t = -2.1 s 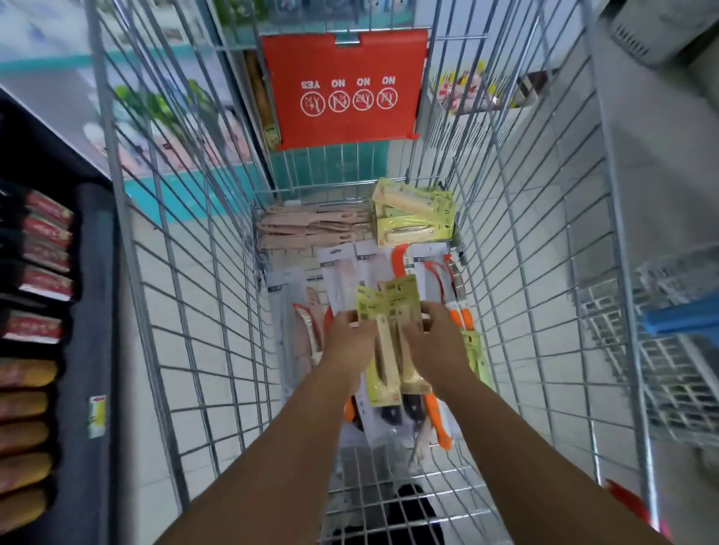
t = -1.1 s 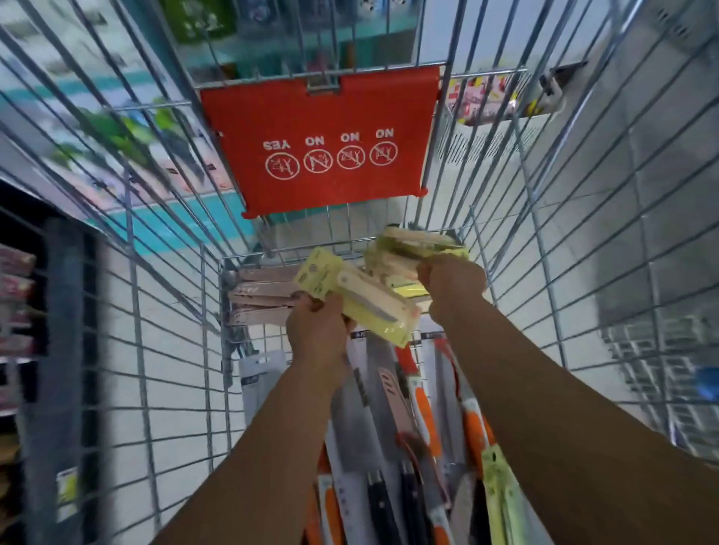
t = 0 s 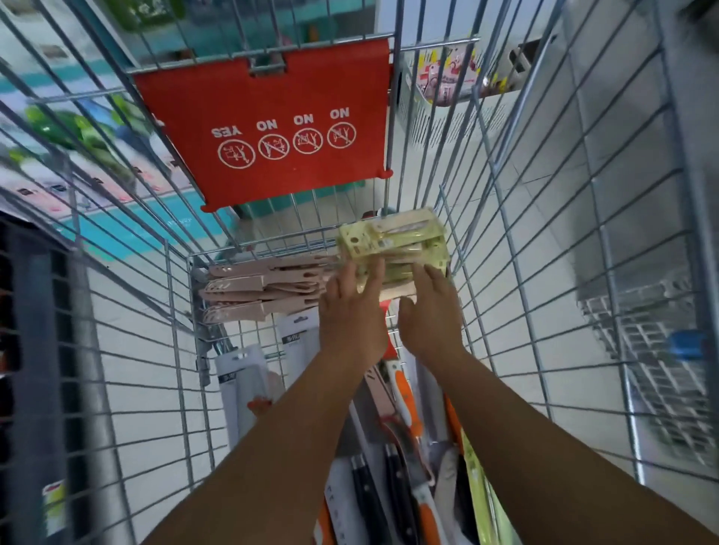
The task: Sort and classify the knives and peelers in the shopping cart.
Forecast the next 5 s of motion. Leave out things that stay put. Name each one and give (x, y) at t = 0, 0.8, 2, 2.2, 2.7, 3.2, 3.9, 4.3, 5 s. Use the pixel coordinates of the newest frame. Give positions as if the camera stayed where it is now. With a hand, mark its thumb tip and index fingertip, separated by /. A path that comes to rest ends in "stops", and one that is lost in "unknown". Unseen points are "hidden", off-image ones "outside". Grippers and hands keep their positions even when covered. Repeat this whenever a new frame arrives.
yellow carded small knife: (483, 500) hidden (383, 453) (387, 413) (399, 237) (402, 255) (412, 291) stops
pink sheathed paring knife: hidden (266, 469) (266, 469) (266, 469) (266, 469) (266, 469) (266, 469) (266, 469) (252, 456)
left hand: (371, 311)/(377, 252) (398, 522)/(420, 460) (360, 427)/(375, 436) (358, 395)/(372, 385) (355, 325)/(345, 274) (369, 404)/(364, 360) (363, 490)/(354, 436) (364, 506)/(342, 449) (284, 487)/(262, 486)
right hand: (406, 299)/(415, 260) (431, 510)/(442, 432) (390, 449)/(391, 415) (390, 416)/(384, 409) (393, 239)/(394, 251) (407, 286)/(411, 289) (388, 451)/(398, 431) (395, 484)/(403, 464) (388, 445)/(396, 471)

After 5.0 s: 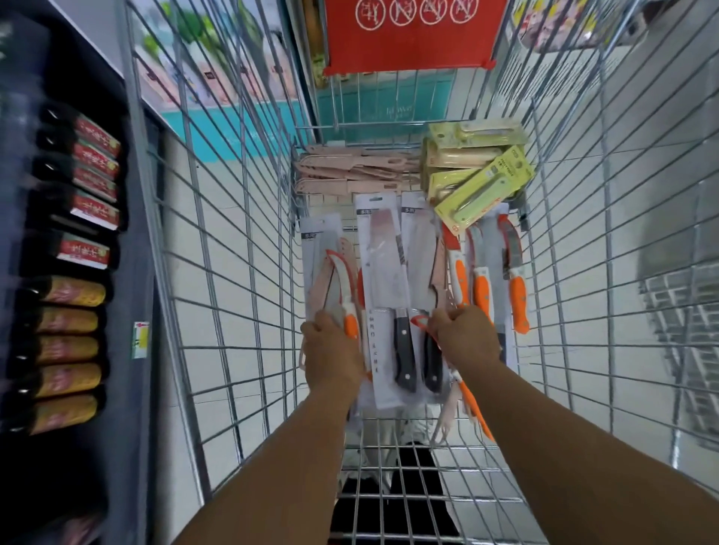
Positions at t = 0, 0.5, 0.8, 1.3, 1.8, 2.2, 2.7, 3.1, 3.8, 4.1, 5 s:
pink sheathed paring knife: (320, 298) (334, 290) (334, 274) (336, 222) (338, 178) hidden hidden hidden hidden hidden hidden
pink sheathed paring knife: (439, 281) (423, 284) (409, 245) (358, 173) (344, 155) hidden hidden hidden hidden hidden hidden
packaged black-handled cleaver: (389, 298) (389, 298) (389, 298) (389, 298) (389, 298) (389, 298) (389, 298) (407, 287) (398, 297) (337, 297) (324, 325)
left hand: (348, 317)/(327, 317) (320, 334)/(310, 324) (332, 297)/(339, 312) unknown
right hand: (440, 308)/(442, 331) (418, 320)/(438, 329) (411, 273)/(422, 285) (398, 190)/(381, 176) (372, 157)/(364, 152) (375, 207)/(366, 187) (398, 333)/(401, 298) (423, 335)/(433, 311) (413, 308)/(427, 324) (355, 330)/(358, 310) (426, 355)/(425, 310)

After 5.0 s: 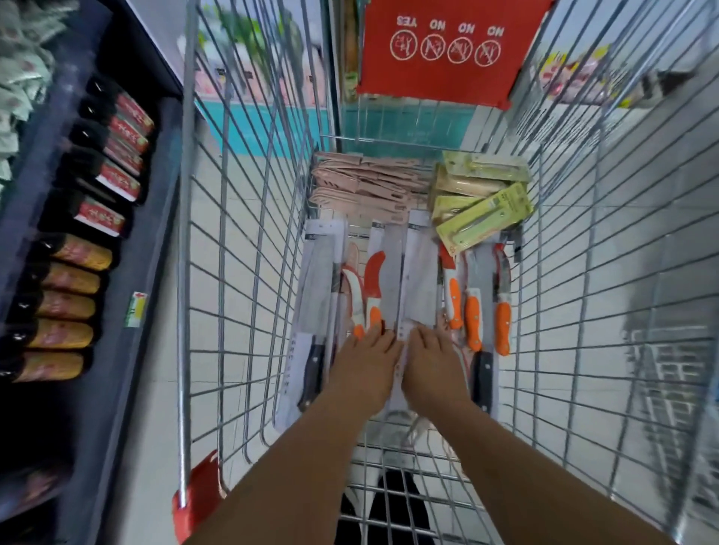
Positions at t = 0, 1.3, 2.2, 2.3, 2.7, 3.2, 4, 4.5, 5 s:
pink sheathed paring knife: (337, 309) (337, 309) (337, 309) (337, 309) (337, 309) (337, 309) (337, 309) (337, 309) (369, 271)
packaged black-handled kitchen knife: (389, 298) (392, 312) (403, 298) (374, 296) (321, 310) (314, 314) stops
orange curved knife with red-edged blade: (356, 312) (356, 312) (356, 312) (356, 312) (356, 312) (356, 312) (364, 311) (380, 370) (381, 371)
orange curved knife with red sheath: (373, 298) (373, 298) (373, 298) (373, 298) (373, 298) (373, 298) (379, 307) (397, 367) (396, 365)
left hand: (381, 369)/(402, 323) (386, 366)/(382, 364) (398, 359)/(379, 314) (373, 358)/(351, 313) (324, 356)/(308, 327) (345, 354)/(349, 317) (376, 340)/(373, 305) (374, 361)/(380, 339) (372, 338)/(370, 296)
right hand: (406, 362)/(412, 320) (408, 344)/(406, 346) (395, 342)/(395, 344) (369, 342)/(370, 341) (311, 343)/(316, 341) (356, 347)/(376, 321) (373, 333)/(381, 323) (407, 368)/(406, 366) (429, 355)/(447, 313)

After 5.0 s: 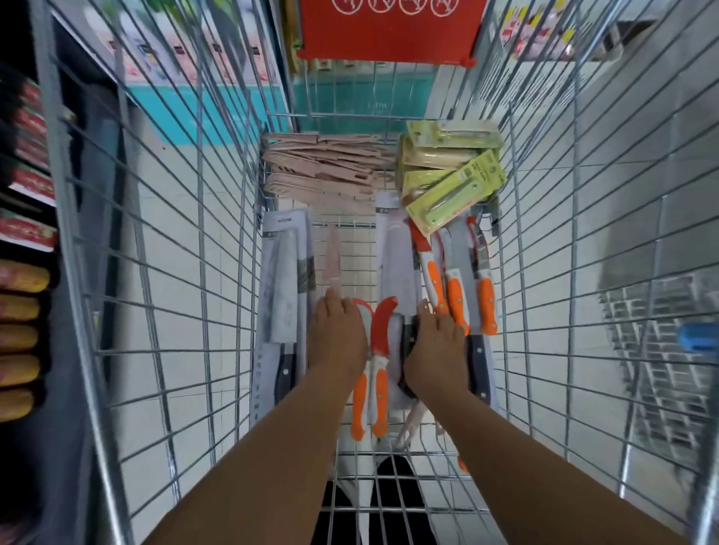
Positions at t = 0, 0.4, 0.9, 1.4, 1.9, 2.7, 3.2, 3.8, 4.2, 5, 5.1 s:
pink sheathed paring knife: (333, 270) (360, 288) (350, 307) (347, 305) (360, 320) (360, 323) (349, 274) (318, 210) (301, 176) hidden hidden
pink sheathed paring knife: (420, 352) (420, 352) (420, 352) (420, 352) (421, 356) (423, 363) (394, 287) (295, 113) (287, 119) hidden hidden
orange curved knife with red-edged blade: (461, 449) (444, 375) (444, 394) (383, 361) (359, 388) stops
left hand: (350, 336)/(343, 290) (349, 323)/(343, 312) (348, 338)/(351, 343) (354, 334)/(355, 351) (358, 358)/(362, 363) (351, 358)/(357, 364) (371, 311)/(374, 317) unknown
right hand: (412, 347)/(427, 299) (438, 352)/(451, 321) (439, 356)/(444, 347) (383, 332)/(383, 343) (411, 365)/(438, 358) (418, 357)/(421, 375) (399, 288)/(392, 298) (343, 156)/(326, 146) (323, 173)/(312, 153) (401, 318)/(410, 295) (405, 350)/(422, 326)

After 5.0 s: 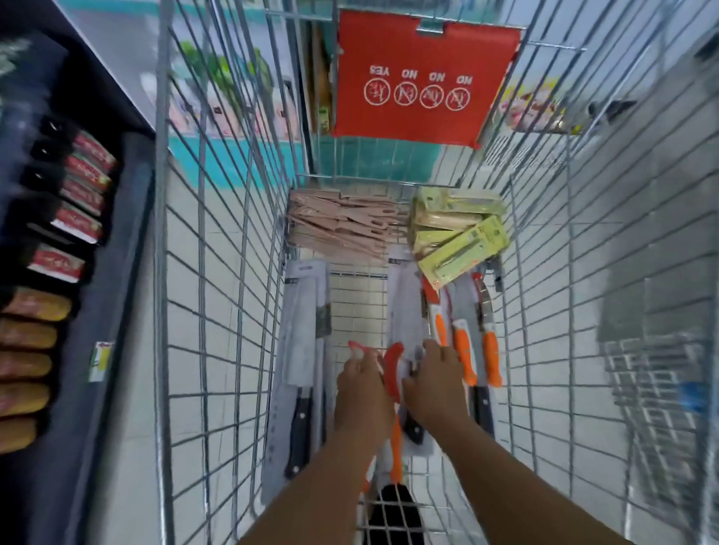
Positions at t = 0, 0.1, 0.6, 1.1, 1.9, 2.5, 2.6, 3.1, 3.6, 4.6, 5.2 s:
packaged black-handled kitchen knife: (407, 337) (407, 337) (410, 357) (419, 370) (310, 357) (298, 387) (298, 387) (298, 387) (298, 387) (298, 387) hidden
packaged black-handled kitchen knife: (472, 360) (472, 360) (472, 360) (472, 360) (472, 360) (472, 360) (472, 360) (459, 373) (469, 385) (444, 384) (302, 374)
orange curved knife with red-edged blade: (356, 353) (356, 353) (355, 389) (387, 405) (403, 435) stops
orange curved knife with red sheath: (394, 405) (394, 405) (394, 405) (399, 400) (432, 424) stops
orange curved knife with red-edged blade: (372, 437) (372, 437) (378, 401) (396, 410) (437, 449) stops
left hand: (385, 388)/(378, 350) (385, 412)/(377, 366) (399, 433)/(368, 383) (399, 446)/(391, 389) (314, 409)/(302, 353) (385, 421)/(390, 361) (420, 431)/(424, 377) (423, 451)/(432, 402) (421, 443)/(426, 398) (416, 400)/(412, 365) (313, 388)/(316, 396)
right hand: (412, 369)/(421, 346) (416, 400)/(431, 377) (414, 419)/(430, 397) (434, 433)/(439, 407) (324, 447)/(330, 417) (405, 406)/(405, 370) (432, 417)/(446, 377) (442, 426)/(472, 406) (462, 439)/(502, 389) (438, 435)/(461, 407) (306, 427)/(301, 405)

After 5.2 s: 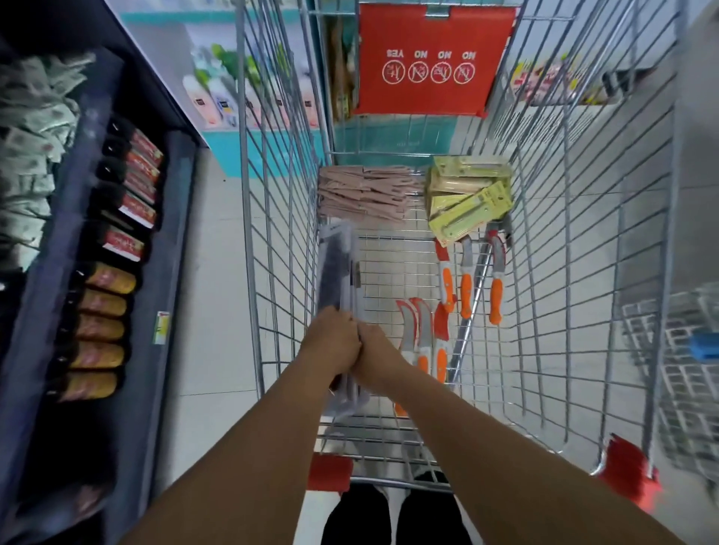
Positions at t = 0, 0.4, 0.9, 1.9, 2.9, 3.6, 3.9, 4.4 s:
packaged black-handled kitchen knife: (339, 309) (336, 309) (336, 309) (336, 309) (336, 309) (336, 309) (335, 302) (366, 301)
orange curved knife with red-edged blade: (406, 348) (406, 348) (406, 348) (406, 348) (452, 341) (437, 382) stops
orange curved knife with red sheath: (442, 343) (442, 343) (442, 343) (442, 343) (470, 332) (474, 321) stops
orange curved knife with red-edged blade: (424, 346) (424, 346) (424, 346) (424, 346) (464, 331) (476, 350) stops
orange curved knife with red sheath: (446, 273) (446, 273) (447, 258) (474, 320) (482, 339) (487, 324) stops
orange curved knife with red-edged blade: (466, 276) (466, 276) (466, 276) (476, 337) (481, 353) (485, 343) hidden hidden
orange curved knife with dark blade: (497, 278) (497, 278) (497, 272) (491, 341) (493, 343) (497, 329) stops
left hand: (350, 316)/(352, 326) (392, 302)/(386, 276) (463, 294)/(449, 261) (465, 341)/(466, 341) (447, 357)/(441, 339) (388, 334)/(375, 282) (363, 366)/(320, 316) (365, 331)/(346, 317)
right hand: (345, 347)/(340, 333) (413, 306)/(425, 288) (466, 298)/(497, 275) (477, 337)/(475, 331) (479, 353)/(498, 322) (405, 320)/(421, 285) (365, 330)/(366, 307) (381, 317)/(376, 314)

